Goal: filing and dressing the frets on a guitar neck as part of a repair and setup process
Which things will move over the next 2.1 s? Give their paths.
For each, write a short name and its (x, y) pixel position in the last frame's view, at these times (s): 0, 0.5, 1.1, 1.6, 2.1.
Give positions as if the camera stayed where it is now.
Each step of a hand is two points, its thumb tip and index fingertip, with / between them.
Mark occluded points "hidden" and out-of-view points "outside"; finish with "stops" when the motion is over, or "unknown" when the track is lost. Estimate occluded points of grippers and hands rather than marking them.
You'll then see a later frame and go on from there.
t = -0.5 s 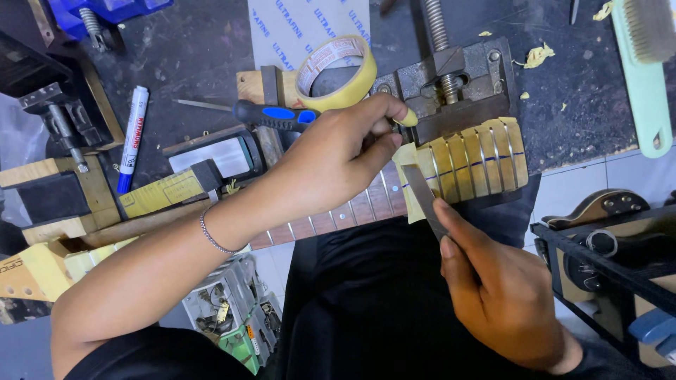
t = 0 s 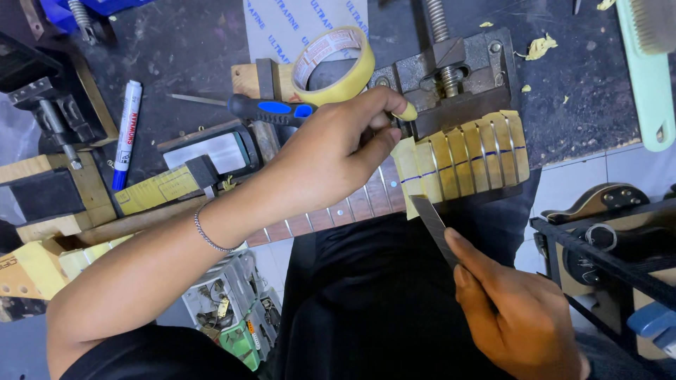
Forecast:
flat metal fret file: (436, 231) (422, 265) (457, 262) (463, 256) (468, 262)
left hand: (396, 135)/(404, 118) (408, 175)/(418, 130) (412, 231)/(442, 205) (410, 140)/(418, 95) (363, 81)/(372, 58)
right hand: (463, 273)/(459, 236) (459, 309)/(437, 267) (484, 293)/(471, 254) (489, 287)/(489, 242) (488, 303)/(485, 238)

